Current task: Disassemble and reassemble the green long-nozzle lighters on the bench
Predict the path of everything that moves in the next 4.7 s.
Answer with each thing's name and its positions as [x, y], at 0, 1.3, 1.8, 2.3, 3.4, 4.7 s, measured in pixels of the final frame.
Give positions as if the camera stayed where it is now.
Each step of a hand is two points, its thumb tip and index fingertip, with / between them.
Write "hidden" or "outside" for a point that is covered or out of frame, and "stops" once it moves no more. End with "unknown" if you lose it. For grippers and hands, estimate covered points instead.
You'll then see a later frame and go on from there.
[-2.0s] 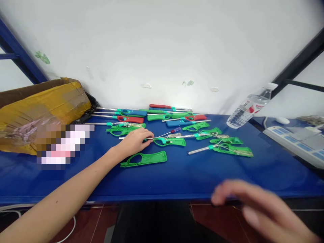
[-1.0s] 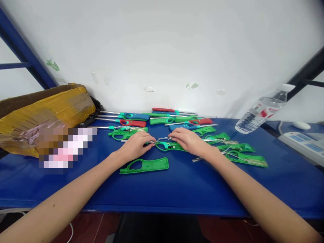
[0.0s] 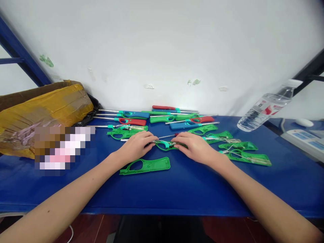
left hand: [154, 143]/[159, 142] [155, 144]/[159, 144] [153, 144]/[157, 143] [153, 144]/[160, 143] [153, 143]/[159, 144] [172, 150]/[171, 147]
right hand: [175, 145]/[171, 143] [180, 143]/[171, 141] [180, 144]/[173, 144] [182, 146]/[177, 144] stops

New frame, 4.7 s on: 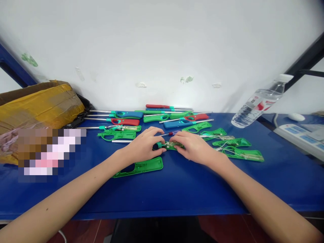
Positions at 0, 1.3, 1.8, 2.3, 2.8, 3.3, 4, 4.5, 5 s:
left hand: [165, 150]/[164, 146] [164, 149]/[165, 146] [165, 144]/[165, 147] [165, 142]/[167, 142] [164, 142]/[167, 144] [164, 142]/[164, 144] [165, 141]/[164, 147] [162, 147]/[162, 139] [156, 151]/[158, 144]

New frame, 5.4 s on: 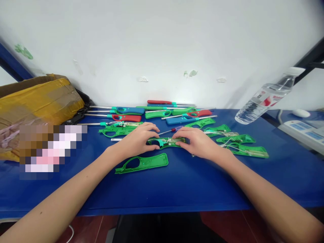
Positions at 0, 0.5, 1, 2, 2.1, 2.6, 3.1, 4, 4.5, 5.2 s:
left hand: [159, 148]/[160, 141] [158, 146]/[158, 139] [147, 147]/[149, 138] [141, 143]/[145, 141] [142, 144]/[146, 141] [142, 144]/[147, 141] [142, 143]/[147, 141] [143, 143]/[148, 143] [144, 145]/[149, 141] [151, 148]/[156, 141]
right hand: [177, 142]/[172, 140] [178, 140]/[171, 137] [173, 150]/[171, 143] [171, 146]/[166, 143] stops

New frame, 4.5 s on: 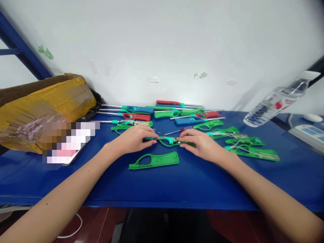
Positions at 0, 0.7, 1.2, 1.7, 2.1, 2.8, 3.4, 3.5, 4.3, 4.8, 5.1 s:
left hand: [156, 143]/[160, 140] [162, 146]/[167, 139] [164, 145]/[166, 139] [164, 145]/[165, 141] [159, 142]/[161, 137] [156, 142]/[157, 142] [157, 141]/[158, 143] [157, 141]/[158, 143] [158, 140]/[158, 142] [158, 139]/[159, 136] [155, 135]/[157, 131]
right hand: [182, 145]/[177, 143] [182, 145]/[177, 142] [181, 144]/[177, 142] [181, 144]/[177, 142] [182, 144]/[177, 142] [182, 144]/[177, 142] [184, 142]/[181, 141] [184, 142]/[181, 141] [187, 145]/[182, 142] [189, 134]/[183, 131] [168, 171]/[161, 166]

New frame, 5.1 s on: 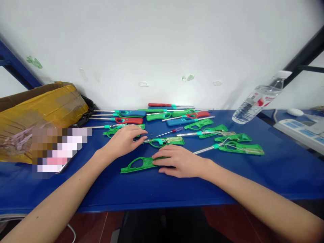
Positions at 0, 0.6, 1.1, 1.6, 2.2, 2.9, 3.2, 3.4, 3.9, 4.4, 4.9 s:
green lighter casing half: [147, 163] [175, 121] [165, 135] [162, 138] [175, 123] [171, 129] [170, 130] [170, 131] [162, 141] [162, 141] [161, 143]
left hand: [146, 137]/[148, 134] [139, 129]/[142, 127] [153, 140]/[157, 126] [154, 145]/[156, 134] [155, 144]/[153, 132] [158, 148]/[156, 141] [155, 150]/[155, 142] [151, 148]/[150, 135] [143, 136]/[145, 137] [144, 141]/[145, 143] [145, 145]/[145, 144]
right hand: [159, 172]/[152, 168] [184, 123]/[177, 121] [169, 142]/[166, 133] [170, 142]/[163, 131] [181, 128]/[178, 119] [175, 134]/[173, 125] [175, 135]/[172, 126] [174, 136]/[171, 129] [168, 145]/[164, 137] [167, 145]/[163, 138] [166, 148]/[162, 141]

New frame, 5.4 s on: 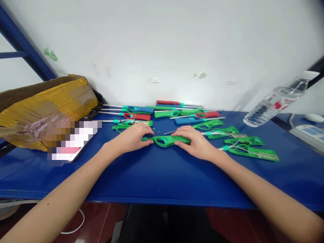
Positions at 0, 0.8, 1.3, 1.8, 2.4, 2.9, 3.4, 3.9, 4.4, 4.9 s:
left hand: [154, 142]/[155, 137] [161, 146]/[165, 140] [162, 147]/[164, 140] [162, 144]/[165, 138] [161, 141]/[164, 137] [161, 143]/[164, 138] [161, 146]/[164, 140] [163, 145]/[164, 138] [163, 144]/[160, 142] [159, 143]/[158, 140]
right hand: [176, 143]/[171, 138] [176, 144]/[170, 140] [175, 145]/[171, 141] [181, 138]/[173, 134] [182, 138]/[178, 136] [184, 141]/[180, 134] [183, 141]/[180, 136] [181, 145]/[180, 140] [178, 145]/[175, 140] [180, 145]/[179, 136]

